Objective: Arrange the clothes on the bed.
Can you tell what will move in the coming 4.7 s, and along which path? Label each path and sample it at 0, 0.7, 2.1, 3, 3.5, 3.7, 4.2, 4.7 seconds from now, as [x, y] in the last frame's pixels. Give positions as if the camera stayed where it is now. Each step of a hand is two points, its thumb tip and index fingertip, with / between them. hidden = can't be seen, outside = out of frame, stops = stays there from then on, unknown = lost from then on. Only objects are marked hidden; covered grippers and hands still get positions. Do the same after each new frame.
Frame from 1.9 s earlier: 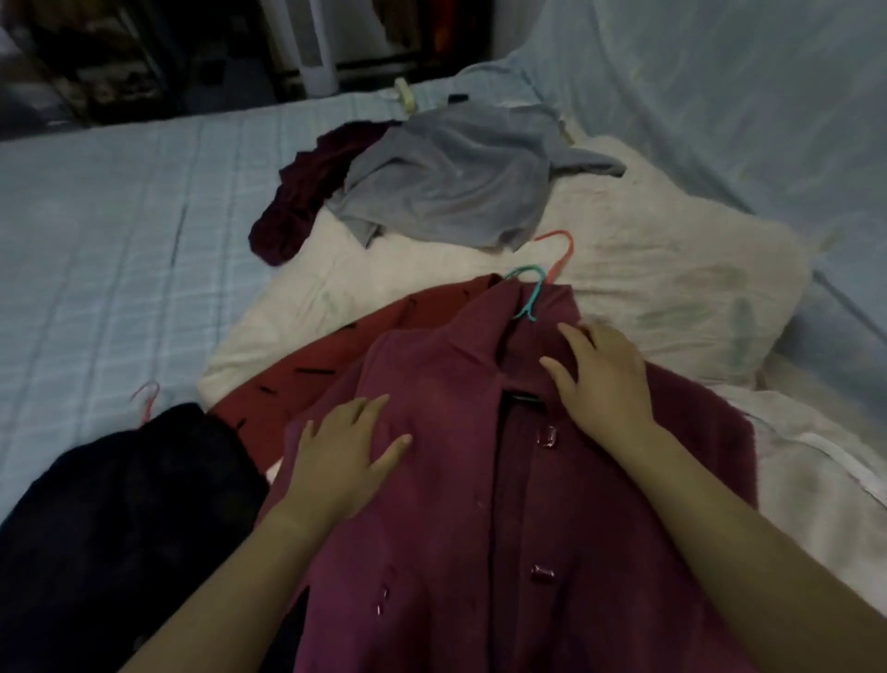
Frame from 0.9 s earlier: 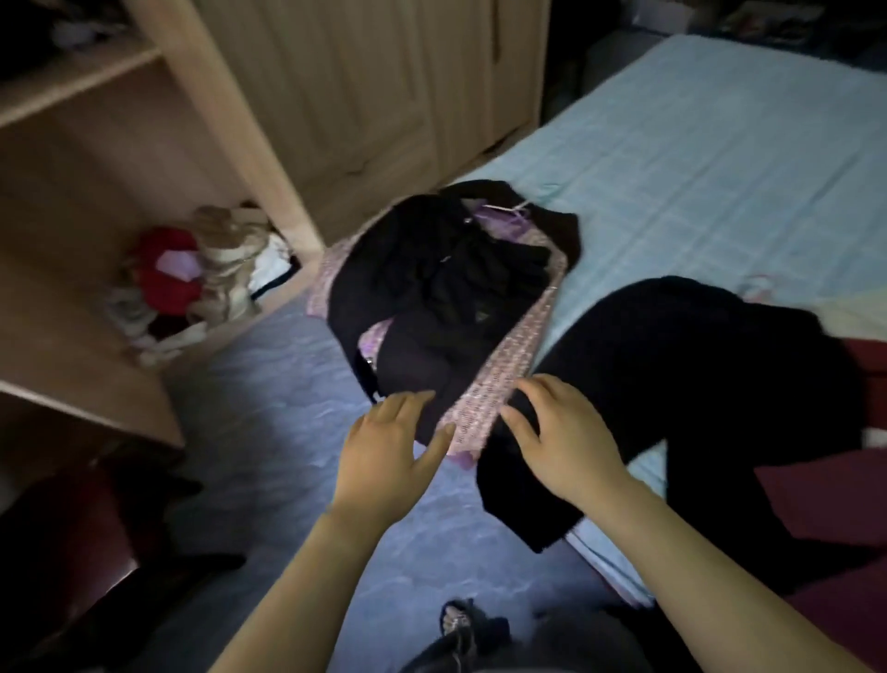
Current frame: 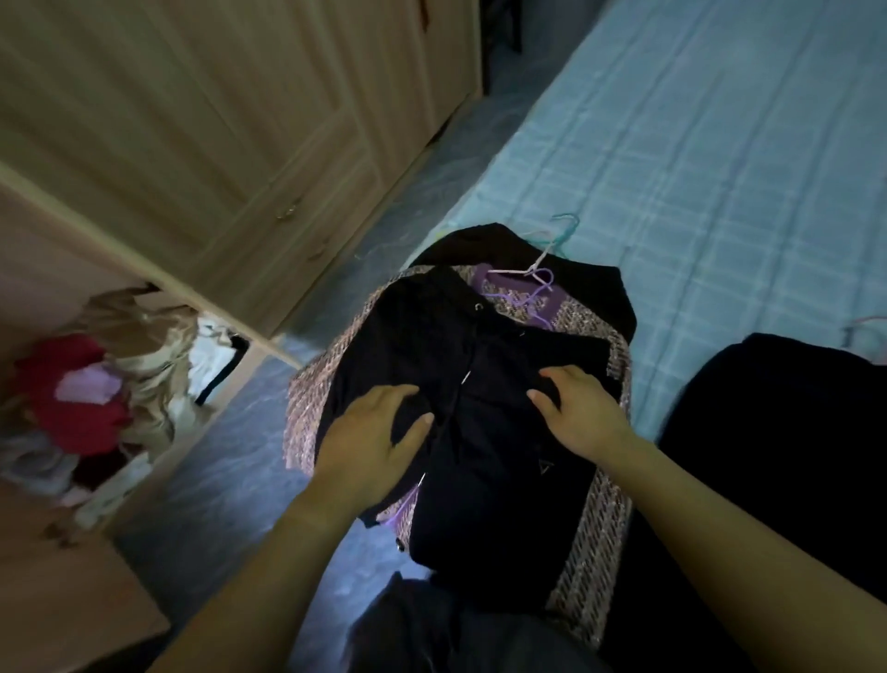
black pants on purple hanger: [471, 423] [461, 441] outside [779, 569] [815, 550] stops
purple tweed jacket on pink hanger: [589, 513] [589, 513] [589, 513] [589, 513] [589, 513] [589, 513] [468, 413] [431, 435]
left hand: [430, 417]/[417, 389] [472, 304]/[478, 288] outside [827, 426]/[773, 390] [620, 367]/[597, 354] [520, 325]/[510, 317] [474, 280]/[467, 274] [463, 304]/[461, 306]
right hand: [532, 389]/[544, 369] [544, 344]/[557, 333] unknown

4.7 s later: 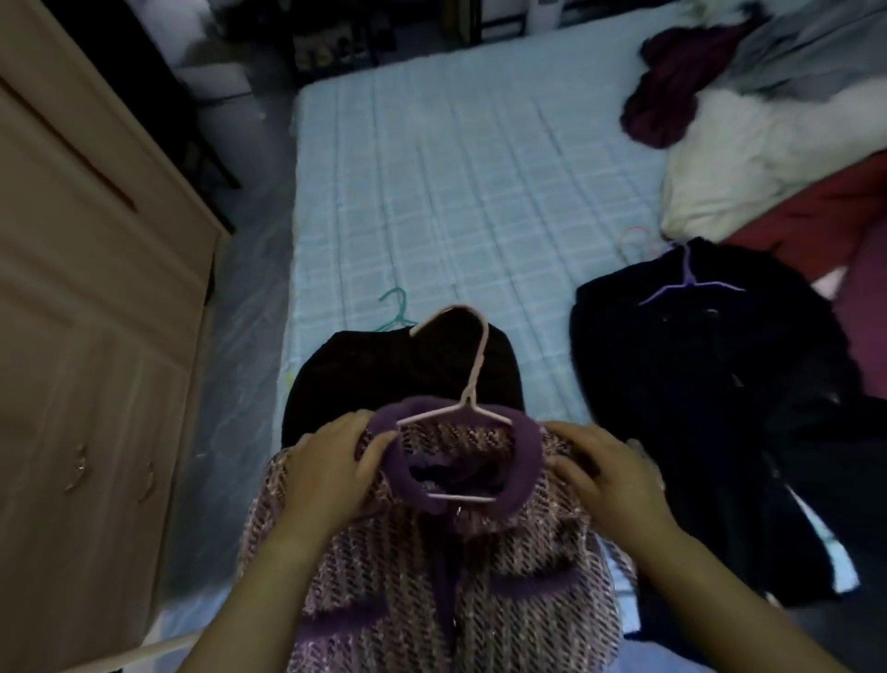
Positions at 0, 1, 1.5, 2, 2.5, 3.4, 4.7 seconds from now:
purple tweed jacket on pink hanger: [443, 576] outside outside outside outside stops
dark brown pants on teal hanger: [402, 372] [402, 372] [402, 372] [402, 372] [402, 372] [402, 372] [447, 501]

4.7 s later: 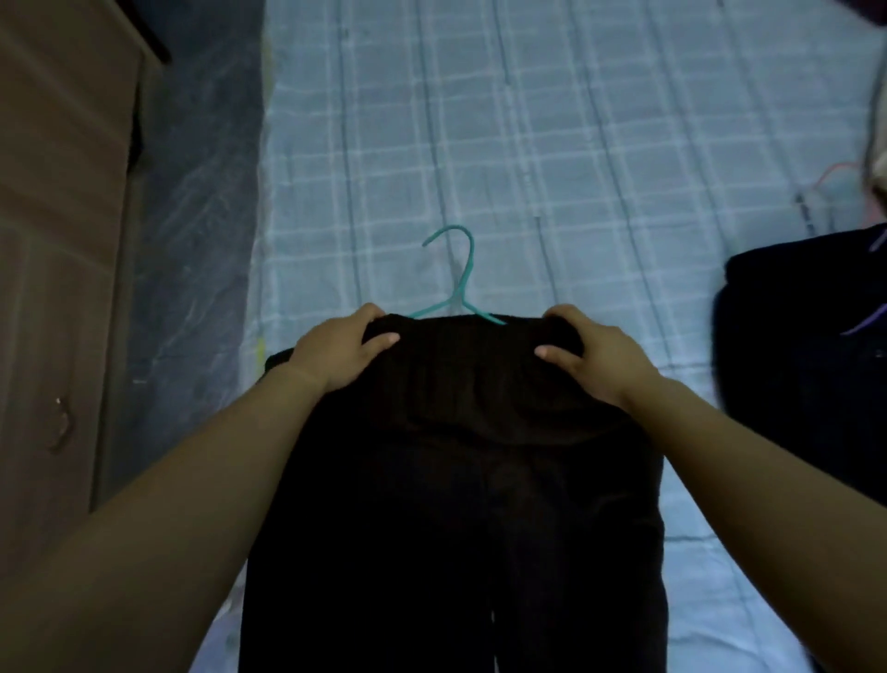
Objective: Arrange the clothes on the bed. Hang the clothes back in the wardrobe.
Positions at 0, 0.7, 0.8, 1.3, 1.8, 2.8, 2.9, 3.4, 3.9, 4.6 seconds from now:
dark brown pants on teal hanger: [464, 493] outside outside outside [865, 529] hidden hidden [640, 316] [640, 316] hidden

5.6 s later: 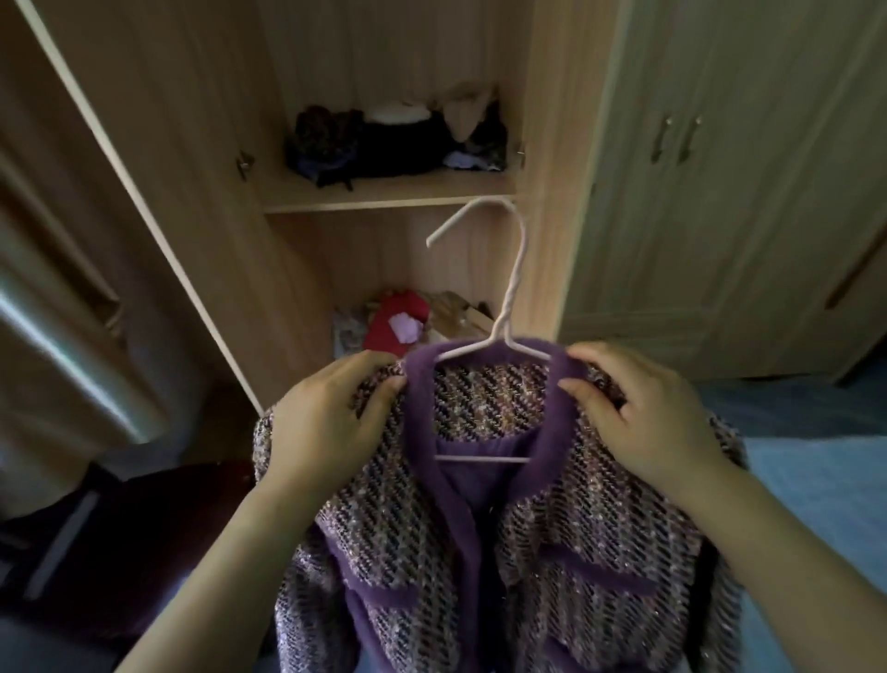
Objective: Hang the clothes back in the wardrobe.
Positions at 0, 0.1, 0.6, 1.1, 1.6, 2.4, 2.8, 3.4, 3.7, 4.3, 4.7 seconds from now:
purple tweed jacket on pink hanger: [485, 555] [455, 463] [362, 187] [354, 55] outside outside outside outside outside hidden hidden
left hand: [400, 372]/[395, 360] [376, 337]/[375, 334] [321, 89]/[310, 110] outside outside outside outside outside [331, 67]/[335, 60] [412, 248]/[426, 253] [506, 379]/[534, 391]
right hand: [567, 377]/[566, 349] [525, 335]/[524, 315] [405, 92]/[411, 81] outside outside outside outside outside [351, 78]/[364, 72] [423, 259]/[444, 277] [506, 397]/[532, 443]

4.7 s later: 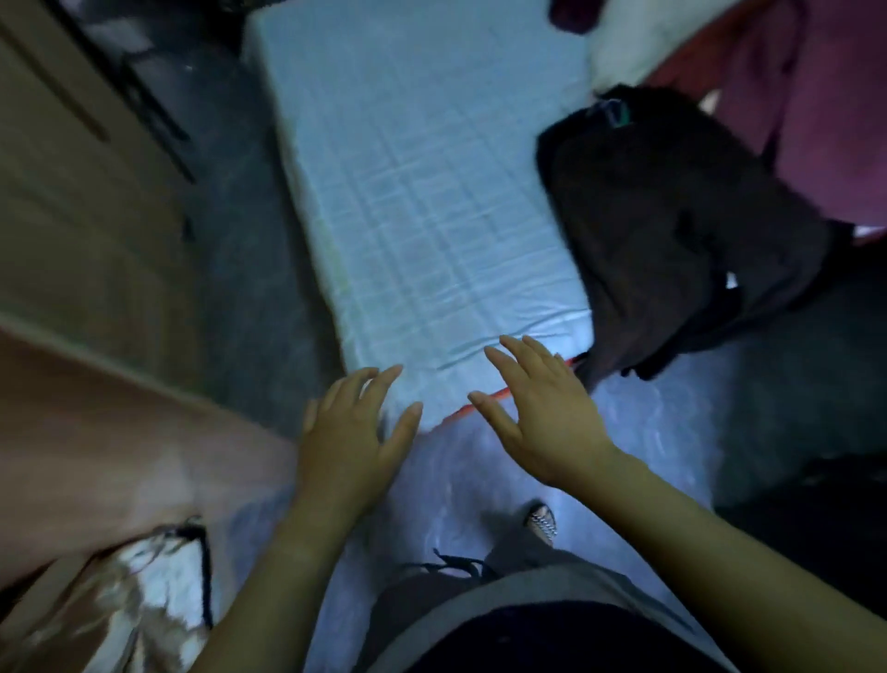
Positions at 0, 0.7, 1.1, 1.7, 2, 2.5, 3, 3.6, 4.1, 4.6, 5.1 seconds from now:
maroon coat on teal hanger: [825, 104] [825, 104] [825, 104] [825, 104] [825, 104] [857, 106] [875, 99] outside outside [871, 290] [661, 494]
left hand: [415, 403]/[399, 371] [838, 116]/[807, 118] outside outside outside outside outside outside outside outside outside
right hand: [470, 386]/[487, 361] outside/[886, 129] outside outside outside outside outside outside outside outside [868, 401]/[864, 427]

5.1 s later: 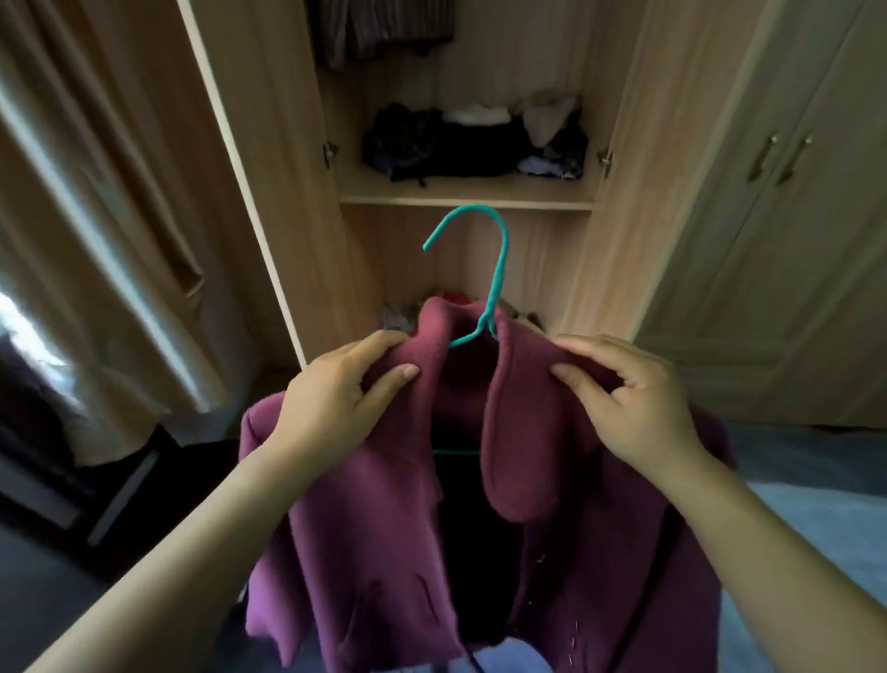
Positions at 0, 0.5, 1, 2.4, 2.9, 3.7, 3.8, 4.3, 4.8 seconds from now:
maroon coat on teal hanger: [485, 534] [464, 228] [509, 52] outside outside outside outside hidden hidden
left hand: [415, 366]/[413, 343] [456, 67]/[454, 62] outside outside outside outside outside [531, 194]/[556, 196] [581, 505]/[626, 545]
right hand: [553, 364]/[548, 332] [541, 107]/[541, 90] outside outside outside outside outside [536, 207]/[570, 225] [530, 543]/[556, 633]

